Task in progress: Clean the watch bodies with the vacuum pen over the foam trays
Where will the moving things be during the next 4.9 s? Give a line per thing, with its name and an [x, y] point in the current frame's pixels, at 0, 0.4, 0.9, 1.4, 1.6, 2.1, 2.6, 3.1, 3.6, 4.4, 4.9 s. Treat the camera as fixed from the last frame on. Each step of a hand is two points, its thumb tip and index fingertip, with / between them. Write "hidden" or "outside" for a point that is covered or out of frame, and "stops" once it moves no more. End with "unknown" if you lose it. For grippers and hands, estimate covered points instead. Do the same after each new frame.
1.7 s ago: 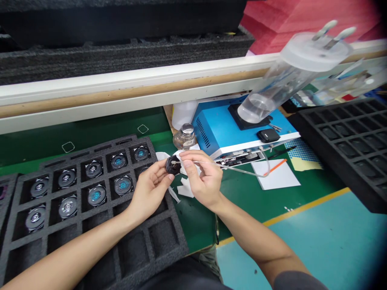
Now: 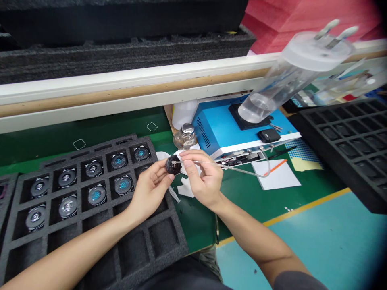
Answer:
round black watch body: [174, 165] [175, 169] [177, 175] stops
vacuum pen with clear tube: [233, 168] [233, 167] [228, 166] [228, 165] [229, 163] [233, 161] stops
left hand: [180, 174]/[176, 161] [181, 177]/[182, 166] [180, 182]/[187, 171] [179, 183]/[188, 173] [181, 180]/[186, 171] stops

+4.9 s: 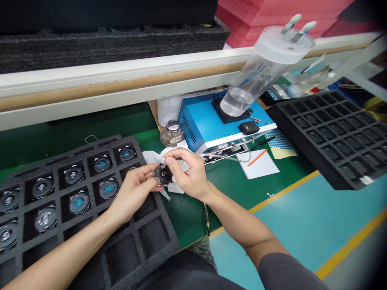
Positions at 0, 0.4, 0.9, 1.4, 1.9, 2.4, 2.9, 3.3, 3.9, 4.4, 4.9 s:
vacuum pen with clear tube: [214, 156] [214, 156] [215, 156] [214, 156] [215, 156] [215, 156] [214, 156] [215, 156] [228, 163] [228, 162] [262, 233]
left hand: [166, 179]/[171, 167] [166, 179]/[171, 167] [167, 179]/[171, 168] [167, 179]/[171, 167] [166, 180]/[171, 168] [166, 180]/[171, 168] [167, 180]/[171, 168] [167, 180]/[171, 168] [166, 184]/[167, 168] [167, 183]/[166, 168] [170, 187]/[157, 156]
right hand: [169, 160]/[164, 161] [168, 159]/[164, 161] [168, 159]/[164, 161] [168, 160]/[164, 161] [168, 159]/[163, 161] [168, 160]/[163, 161] [168, 159]/[164, 161] [168, 160]/[163, 161] [200, 155]/[193, 155] [202, 151]/[194, 147] [222, 233]/[212, 226]

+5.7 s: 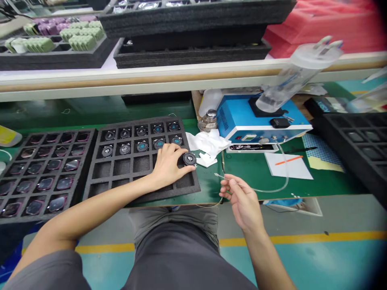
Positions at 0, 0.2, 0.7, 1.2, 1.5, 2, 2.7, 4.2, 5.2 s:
round black watch body with blue center: [177, 140] [177, 140] [177, 140] [177, 140] [177, 140] [172, 130] [172, 133] [169, 122] [170, 126]
vacuum pen with clear tube: [261, 191] [262, 194] [241, 177] [244, 170] stops
white syringe with black tip: [193, 159] [193, 159] [193, 159] [193, 159] [193, 159] [193, 159] [193, 159] [193, 159] [195, 122]
left hand: [194, 168]/[188, 154] [194, 170]/[187, 156] [187, 167]/[180, 153] [185, 158]/[178, 146] [174, 139]/[168, 136] [177, 132]/[174, 128] [176, 136]/[175, 131] [172, 124]/[167, 120] [173, 128]/[169, 123]
right hand: [231, 180]/[227, 177] [229, 178]/[226, 175] [207, 168]/[203, 167] [211, 176]/[205, 177] [210, 185]/[202, 187] [190, 131]/[187, 130] [178, 129]/[178, 133] [207, 160]/[206, 158] [194, 115]/[193, 117]

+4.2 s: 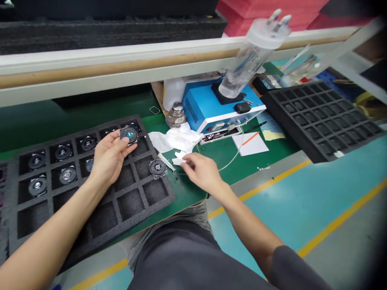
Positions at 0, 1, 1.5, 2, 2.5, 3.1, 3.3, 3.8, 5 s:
round black watch body with blue center: [128, 135] [130, 138] [137, 149] [139, 155] stops
white syringe with black tip: [166, 162] [161, 128] [165, 107] [160, 120] [155, 123] [154, 123] [153, 123] [158, 122] [175, 138]
left hand: [132, 138]/[125, 133] [135, 142]/[129, 135] [136, 146]/[143, 140] [136, 151]/[146, 147] stops
right hand: [184, 165]/[182, 162] [157, 120]/[156, 122] [191, 61]/[171, 115] [171, 75]/[169, 126] [151, 91]/[166, 126] [150, 93]/[167, 125] [146, 96]/[167, 125] [167, 85]/[168, 123] [180, 131]/[171, 134]

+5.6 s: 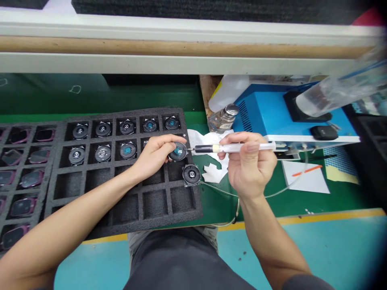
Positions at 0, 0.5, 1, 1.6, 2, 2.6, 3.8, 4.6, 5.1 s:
round black watch body with blue center: [178, 151] [178, 148] [179, 144] [180, 132] [180, 132] [183, 135] [206, 137] stops
vacuum pen with clear tube: [269, 197] [269, 197] [301, 210] outside [353, 162] [359, 189] [280, 126] [273, 128] [271, 128]
white syringe with black tip: [235, 147] [220, 154] [213, 160] stops
left hand: [178, 145]/[188, 144] [177, 142]/[185, 137] [182, 140]/[184, 132] [182, 132]/[182, 126] [184, 133]/[181, 124] [185, 137]/[184, 126] [208, 129]/[208, 133] stops
right hand: [251, 142]/[230, 141] [219, 156]/[215, 150] [237, 196]/[230, 190] [331, 235]/[348, 246] [306, 138]/[294, 151] [306, 156]/[293, 165] [232, 131]/[230, 129] [228, 133]/[224, 132] [227, 133]/[223, 132]

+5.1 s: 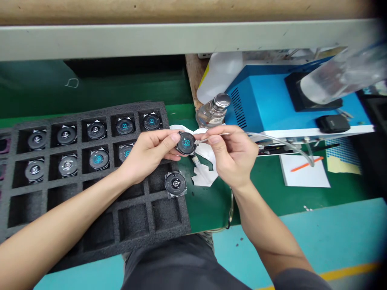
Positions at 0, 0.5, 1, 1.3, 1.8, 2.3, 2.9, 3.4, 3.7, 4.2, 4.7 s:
vacuum pen with clear tube: [265, 137] [265, 138] [272, 137] [274, 136] [273, 138] stops
left hand: [187, 134]/[191, 138] [186, 134]/[190, 138] [185, 130]/[188, 131] stops

